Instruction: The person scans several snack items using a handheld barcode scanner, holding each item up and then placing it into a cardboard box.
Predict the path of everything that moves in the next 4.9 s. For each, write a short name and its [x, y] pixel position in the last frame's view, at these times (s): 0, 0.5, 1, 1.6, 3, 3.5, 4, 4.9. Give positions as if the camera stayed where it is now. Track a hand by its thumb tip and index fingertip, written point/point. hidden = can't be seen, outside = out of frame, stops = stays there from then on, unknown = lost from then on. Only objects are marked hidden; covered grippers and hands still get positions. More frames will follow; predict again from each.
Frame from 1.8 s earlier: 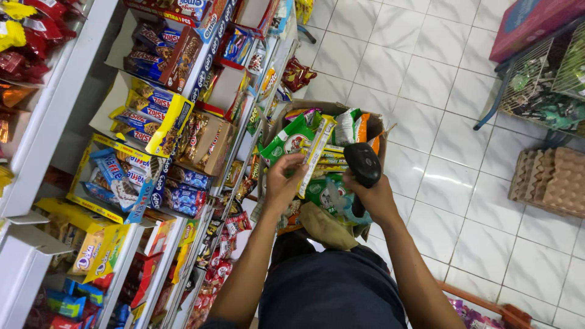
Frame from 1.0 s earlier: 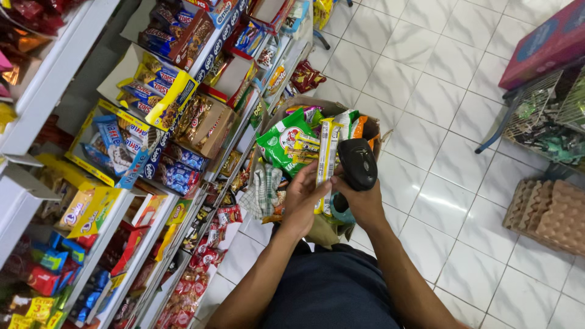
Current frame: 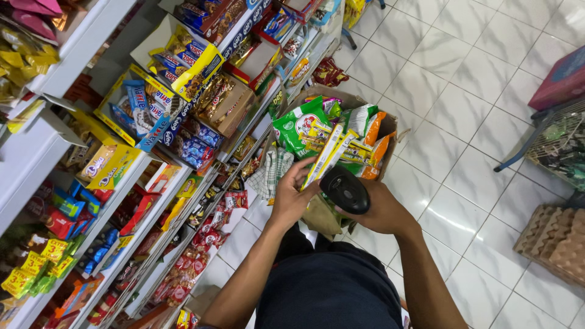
black handheld barcode scanner: [346, 190] [352, 170] [295, 135] [243, 25] outside [229, 15] outside outside
long yellow wafer stick packet: [324, 155] [312, 157] [238, 109] [149, 33] [143, 16] outside outside outside
long yellow wafer stick packet: [335, 158] [320, 158] [253, 105] outside outside hidden hidden hidden
left hand: [322, 184]/[316, 158] [312, 178]/[305, 156] [257, 132]/[250, 114] [176, 68]/[167, 51] [143, 35]/[150, 14] [167, 19]/outside outside outside
right hand: [338, 211]/[342, 192] [334, 186]/[339, 174] [271, 155]/[277, 142] [208, 49]/[217, 31] outside [204, 35]/[206, 12] outside outside

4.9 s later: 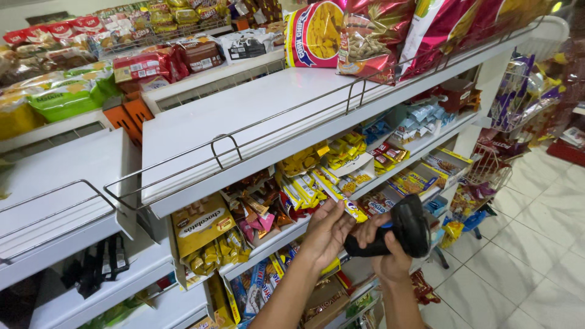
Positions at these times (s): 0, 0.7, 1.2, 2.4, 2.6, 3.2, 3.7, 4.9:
black handheld barcode scanner: [403, 228] [391, 194] [434, 268] outside outside outside outside outside
long yellow wafer stick packet: [338, 196] [332, 182] hidden hidden hidden hidden hidden hidden
left hand: [339, 203]/[348, 196] [335, 210]/[345, 205] [405, 265]/[405, 264] outside outside outside outside outside
right hand: [389, 235]/[378, 221] [375, 198]/[371, 191] [407, 271]/[411, 265] outside outside outside outside outside

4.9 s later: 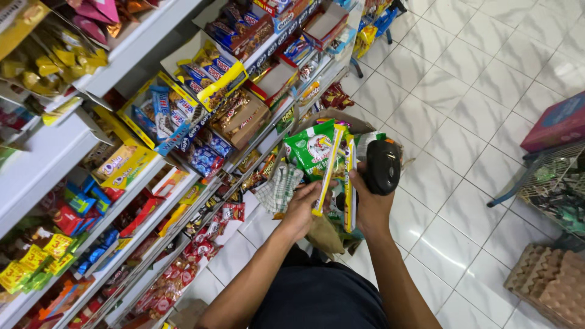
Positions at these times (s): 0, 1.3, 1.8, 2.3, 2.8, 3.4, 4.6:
black handheld barcode scanner: [381, 167] [320, 205] [335, 198] [403, 157] [396, 139] [372, 177] [360, 175]
long yellow wafer stick packet: [329, 170] [262, 175] [304, 181] [332, 150] [354, 156] [334, 154] [323, 160]
long yellow wafer stick packet: [350, 183] [295, 190] [302, 212] [365, 169] [364, 163] [345, 156] [335, 160]
left hand: [319, 184]/[334, 185] [267, 198]/[271, 188] [287, 206]/[296, 194] [334, 183]/[337, 175] [350, 184]/[352, 175] [332, 182]/[333, 173] [324, 186]/[322, 176]
right hand: [352, 174]/[362, 166] [295, 215]/[304, 203] [327, 232]/[324, 201] [383, 164]/[387, 150] [372, 149]/[381, 135] [369, 199]/[367, 186] [347, 195]/[348, 184]

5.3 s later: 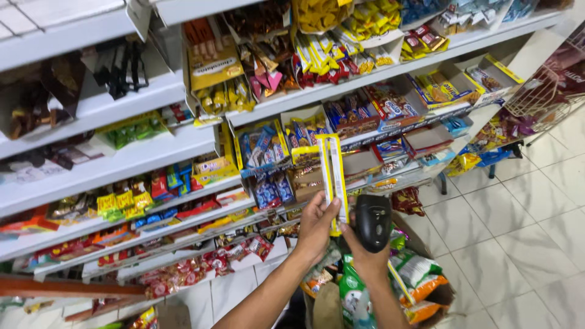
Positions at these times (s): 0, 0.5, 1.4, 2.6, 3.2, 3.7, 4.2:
black handheld barcode scanner: [372, 222] [387, 153] [370, 101] [380, 146] [380, 115] [398, 163] [439, 291]
long yellow wafer stick packet: [326, 180] [320, 128] [313, 126] [331, 100] [329, 65] hidden hidden
long yellow wafer stick packet: [338, 178] [355, 112] [334, 76] hidden hidden hidden hidden
left hand: [338, 200]/[342, 193] [329, 148]/[336, 137] [322, 143]/[328, 131] [334, 113]/[342, 109] [320, 96]/[342, 96] [354, 155]/[365, 148] [381, 269]/[389, 259]
right hand: [344, 227]/[355, 215] [357, 154]/[369, 156] [342, 106]/[354, 92] [345, 146]/[354, 131] [361, 120]/[356, 104] [370, 167]/[373, 157] [420, 295]/[423, 288]

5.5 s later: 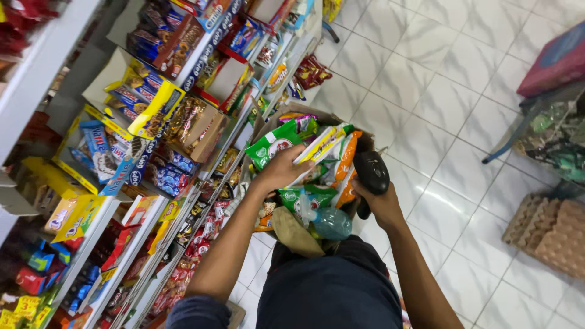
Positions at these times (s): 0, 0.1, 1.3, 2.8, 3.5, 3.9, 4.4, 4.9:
black handheld barcode scanner: [371, 174] [369, 172] [334, 201] [273, 208] [332, 145] [326, 177] [300, 150] [255, 122]
long yellow wafer stick packet: [314, 147] [304, 152] [287, 187] [227, 230] [289, 181] [268, 175] [237, 159] [177, 125]
long yellow wafer stick packet: [323, 152] [312, 158] [301, 180] [248, 216] [302, 178] [277, 166] [241, 143] [155, 83]
left hand: [313, 165]/[311, 160] [309, 163]/[313, 158] [298, 194]/[298, 183] [230, 229]/[239, 214] [317, 214]/[297, 180] [289, 202]/[272, 170] [265, 179]/[241, 152] [188, 117]/[151, 90]
right hand: [354, 185]/[354, 181] [351, 184]/[352, 177] [332, 226]/[328, 204] [256, 232]/[260, 217] [304, 169]/[310, 155] [330, 203]/[325, 181] [295, 181]/[294, 165] [228, 150]/[233, 130]

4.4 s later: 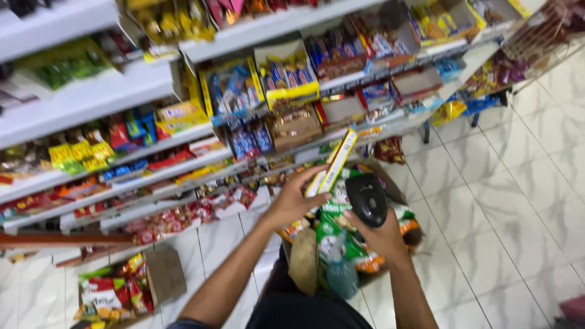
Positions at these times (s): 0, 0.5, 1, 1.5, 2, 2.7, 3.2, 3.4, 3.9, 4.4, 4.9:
black handheld barcode scanner: [367, 199] [363, 158] [396, 94] [396, 49] [396, 19] [413, 33] [367, 72] [371, 78] [419, 77] [412, 37] outside
long yellow wafer stick packet: [327, 169] [322, 121] [336, 72] [334, 70] [326, 73] [323, 78] [323, 44] [322, 25] [334, 9] outside outside
long yellow wafer stick packet: [338, 162] [331, 89] [348, 27] outside outside outside hidden hidden hidden hidden hidden
left hand: [331, 197]/[331, 167] [334, 122]/[324, 90] [351, 56]/[345, 28] [351, 49]/[354, 21] [341, 59]/[347, 33] [328, 65]/[343, 50] [326, 38]/[320, 18] [324, 23]/[324, 16] [330, 25]/[341, 20] [321, 25]/[333, 18] [329, 19]/outside
right hand: [346, 216]/[352, 205] [329, 159]/[342, 150] [360, 92]/[371, 86] [365, 47]/[381, 44] [360, 25]/[379, 23] [382, 36]/[386, 24] [336, 83]/[348, 62] [333, 82]/[346, 60] [392, 70]/[390, 57] [392, 29]/[386, 31] outside

